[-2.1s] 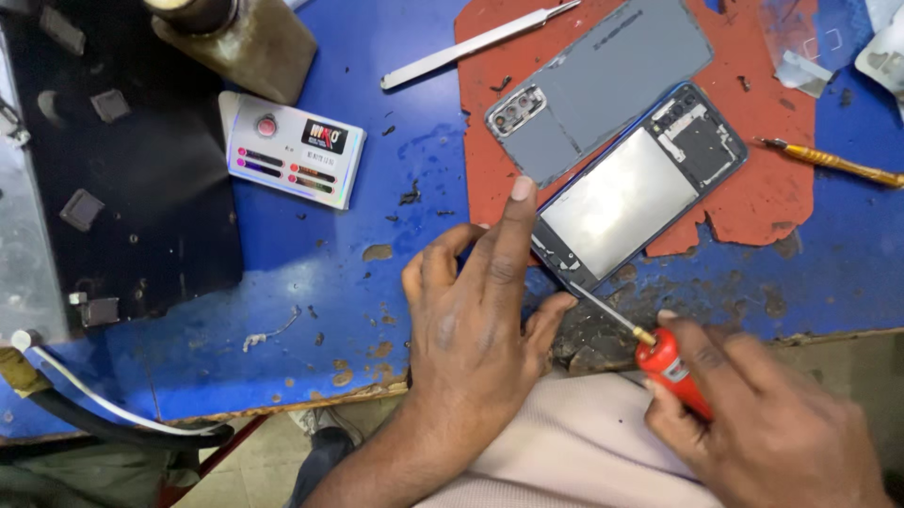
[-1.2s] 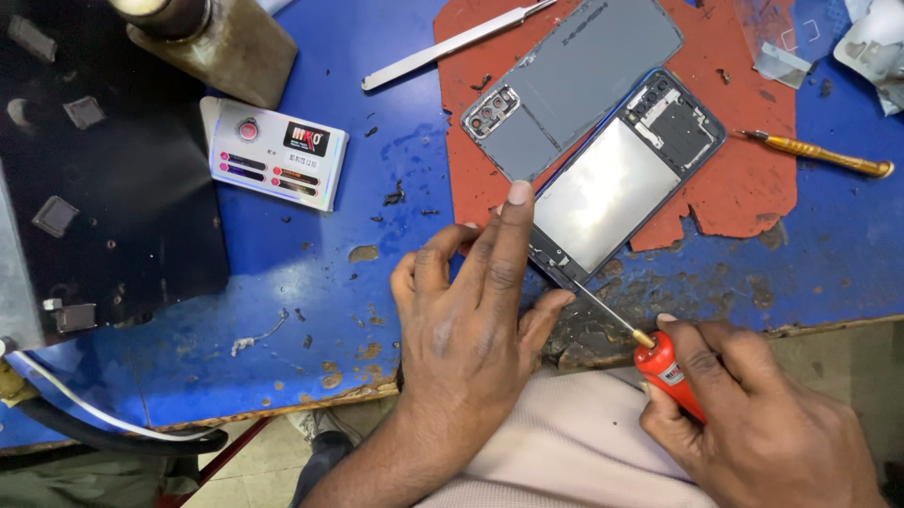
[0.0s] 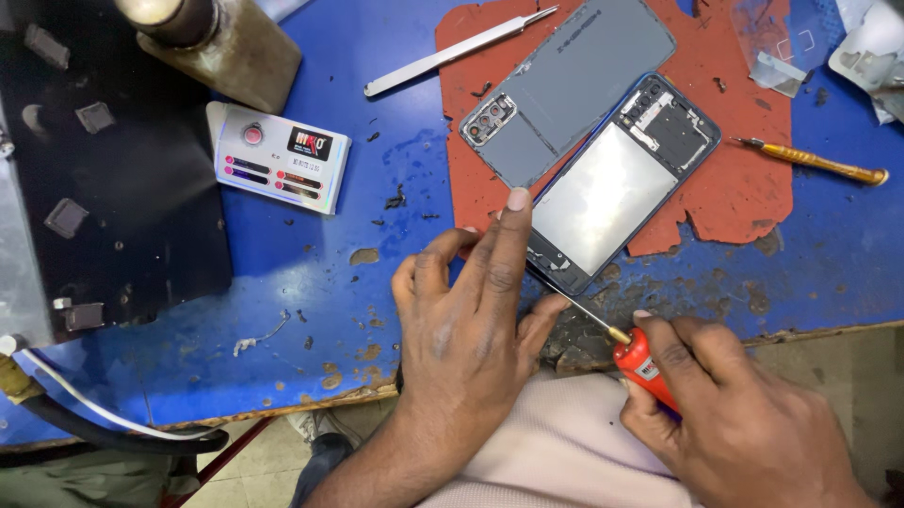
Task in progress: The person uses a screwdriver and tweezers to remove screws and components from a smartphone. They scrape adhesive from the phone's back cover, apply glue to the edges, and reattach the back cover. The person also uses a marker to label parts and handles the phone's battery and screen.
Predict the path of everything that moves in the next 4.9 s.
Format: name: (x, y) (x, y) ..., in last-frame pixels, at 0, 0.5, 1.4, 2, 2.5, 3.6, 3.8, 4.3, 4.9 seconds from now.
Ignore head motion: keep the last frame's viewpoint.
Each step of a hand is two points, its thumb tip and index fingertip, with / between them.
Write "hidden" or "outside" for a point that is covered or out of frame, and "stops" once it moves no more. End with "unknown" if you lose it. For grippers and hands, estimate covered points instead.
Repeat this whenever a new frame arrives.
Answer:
red electric glue-remover tool: (641, 363) (655, 349) (886, 176) outside (889, 95) (789, 115) (774, 107) (800, 119) (749, 127)
opened smartphone body: (621, 185) (618, 169) (670, 177) (699, 137) (694, 132) (682, 131) (677, 133) (664, 123) (667, 132)
left hand: (563, 308)/(514, 195) (561, 295)/(514, 184) (586, 272)/(582, 122) (633, 227)/(609, 75) (628, 224)/(608, 74) (619, 229)/(604, 71) (618, 230)/(600, 71) (611, 220)/(588, 62) (615, 229)/(592, 72)
right hand: (633, 388)/(652, 326) (643, 375)/(662, 306) (873, 197)/(877, 114) outside (902, 113)/(869, 41) (824, 127)/(782, 59) (804, 124)/(768, 56) (828, 122)/(779, 64) (778, 144)/(736, 74)

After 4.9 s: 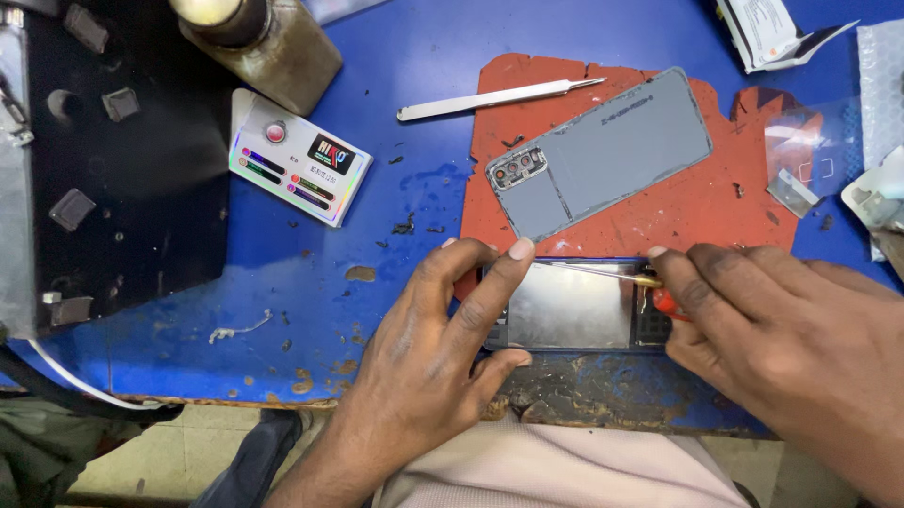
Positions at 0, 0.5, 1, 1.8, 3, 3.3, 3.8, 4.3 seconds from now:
red electric glue-remover tool: (667, 301) (754, 307) (739, 314) (817, 394) (813, 409) (812, 410) (801, 405) (799, 397)
opened smartphone body: (582, 305) (586, 300) (599, 313) (606, 322) (619, 327) stops
left hand: (527, 365)/(521, 246) (522, 362)/(518, 246) (526, 368)/(520, 257) (530, 372)/(520, 261) (544, 374)/(536, 265) (543, 374)/(533, 268) (546, 374)/(536, 266) (548, 373)/(541, 265)
right hand: (688, 322)/(666, 252) (774, 316)/(746, 257) (771, 325)/(744, 268) (823, 410)/(815, 348) (826, 403)/(802, 361) (828, 402)/(803, 364) (814, 398)/(788, 357) (813, 398)/(790, 348)

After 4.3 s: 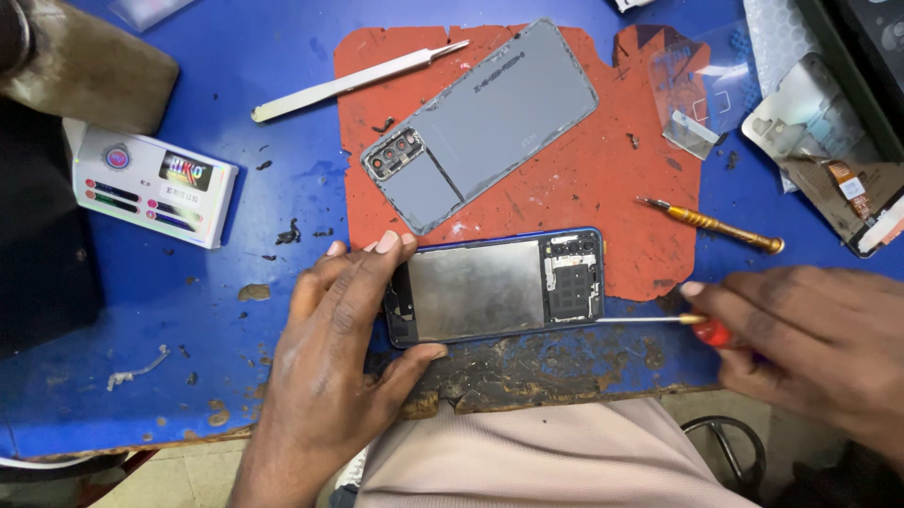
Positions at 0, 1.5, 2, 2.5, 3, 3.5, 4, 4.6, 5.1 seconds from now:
red electric glue-remover tool: (713, 332) (648, 343) (623, 347) (590, 355) (551, 357) (581, 338) (553, 444) (734, 370) (841, 281)
left hand: (443, 351)/(388, 241) (428, 357)/(376, 239) (417, 360)/(360, 242) (403, 362)/(349, 247) (392, 361)/(332, 247) (401, 398)/(326, 287) (378, 457)/(374, 444) (215, 454)/(216, 421) (439, 382)/(407, 335)
right hand: (730, 330)/(698, 283) (658, 346)/(626, 304) (636, 352)/(588, 307) (588, 364)/(549, 316) (539, 388)/(505, 326) (545, 378)/(531, 313) outside/(514, 430) (730, 417)/(728, 344) (842, 233)/(886, 176)

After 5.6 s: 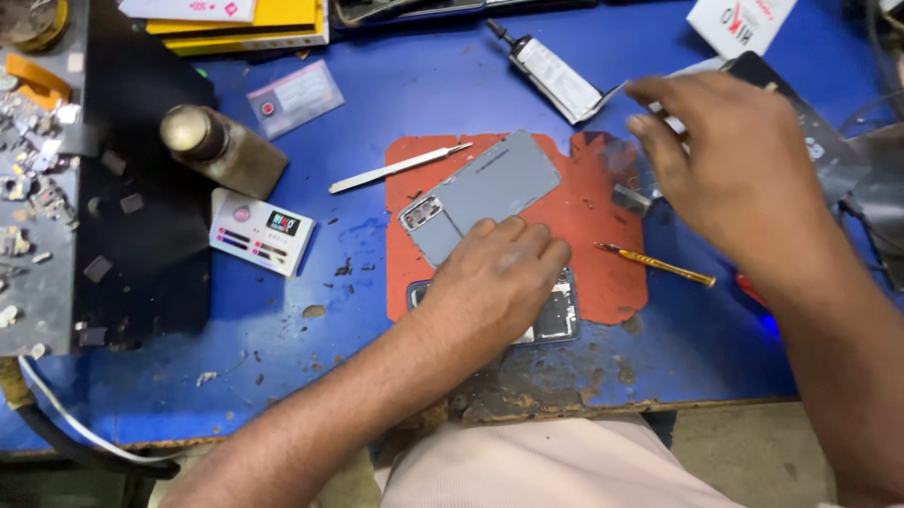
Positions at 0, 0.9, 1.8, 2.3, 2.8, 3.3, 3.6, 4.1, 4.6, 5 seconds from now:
opened smartphone body: (508, 310) (496, 281) (520, 304) (499, 298) (499, 298) (490, 301) stops
black and white glue tube: (558, 79) (645, 52) (680, 320) (518, 367) (478, 242) (432, 254) (429, 254) (428, 253) (425, 250) (429, 239)
small black glue cap: (497, 28) hidden (582, 352) hidden hidden hidden hidden hidden hidden hidden
left hand: (532, 280)/(539, 274) (531, 357)/(470, 302) (544, 361)/(502, 269) (447, 394)/(444, 343) (371, 341)/(351, 341) (422, 366)/(403, 358) (421, 367)/(401, 356) stops
right hand: (633, 126)/(636, 88) (650, 81)/(672, 49) (691, 310)/(697, 301) (565, 409)/(516, 344) (464, 267)/(469, 235) (422, 263)/(426, 237) (422, 258)/(424, 236) (427, 252)/(425, 239) (428, 246)/(421, 233) (428, 237)/(420, 224)

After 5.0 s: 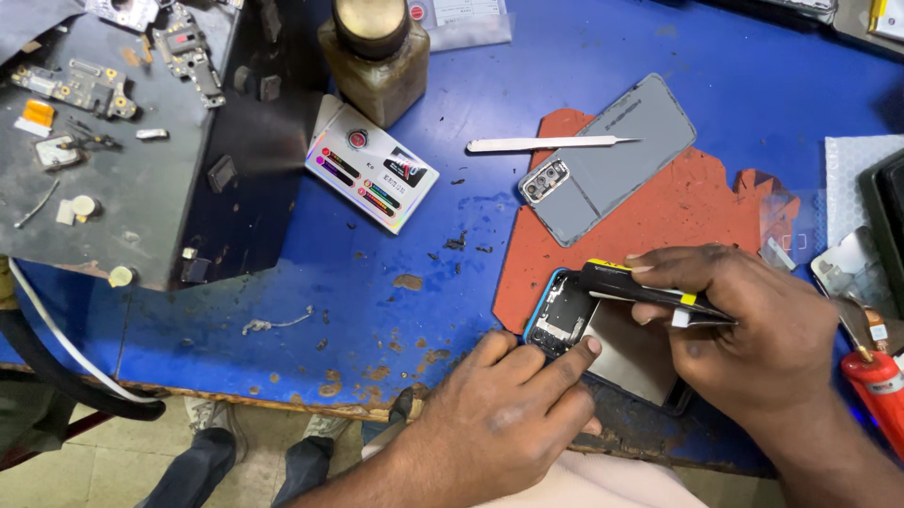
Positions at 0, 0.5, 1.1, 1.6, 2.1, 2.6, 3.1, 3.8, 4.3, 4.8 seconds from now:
opened smartphone body: (612, 344) (609, 344) (606, 350) (594, 353) (583, 355) (581, 356) (580, 357) (591, 354) (611, 347) (611, 347)
black and white glue tube: (650, 294) (685, 311) (744, 351) (817, 396) (823, 429) (814, 463) (793, 505) (764, 485) (718, 449) (662, 407)
left hand: (590, 431)/(557, 412) (595, 433)/(562, 415) (607, 436)/(571, 421) (606, 443)/(573, 423) (602, 445)/(575, 431) (604, 449)/(577, 435) (609, 456)/(577, 440) (609, 457)/(583, 445) (573, 425)/(558, 387) (457, 336)/(469, 302)
right hand: (645, 289)/(658, 276) (684, 309)/(700, 299) (753, 352)/(765, 344) (828, 392)/(843, 394) (846, 443)/(854, 427) (829, 469)/(839, 455) (796, 503)/(809, 491) (744, 477)/(771, 470) (706, 441)/(728, 433) (650, 403)/(666, 392)

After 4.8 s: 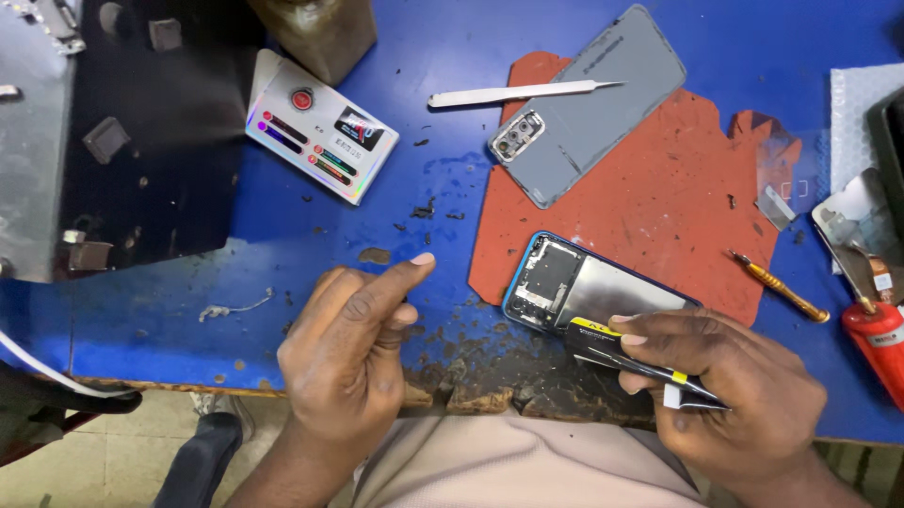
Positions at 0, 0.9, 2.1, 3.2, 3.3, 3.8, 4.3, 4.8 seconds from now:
grey phone back cover: (588, 107) (588, 107) (588, 107) (588, 107) (588, 107) (646, 106) (798, 89) (792, 272)
black and white glue tube: (638, 360) (593, 308) (728, 303) (857, 362) (854, 358) outside outside outside
small black glue cap: hidden hidden (689, 368) (826, 410) (832, 411) (848, 166) outside outside
silver metal scalpel: (523, 93) (523, 93) (523, 93) (523, 93) (523, 93) (548, 110) (635, 92) (845, 137)
left hand: (413, 296)/(420, 257) (403, 285)/(404, 249) (648, 355)/(657, 321) (763, 387)/(747, 356) (791, 391)/(768, 350) (637, 164)/(682, 66) (661, 88)/(710, 36) outside
right hand: (628, 357)/(642, 344) (581, 307)/(598, 293) (753, 314)/(732, 273) (841, 381)/(887, 345) (852, 372)/(887, 332) outside outside outside

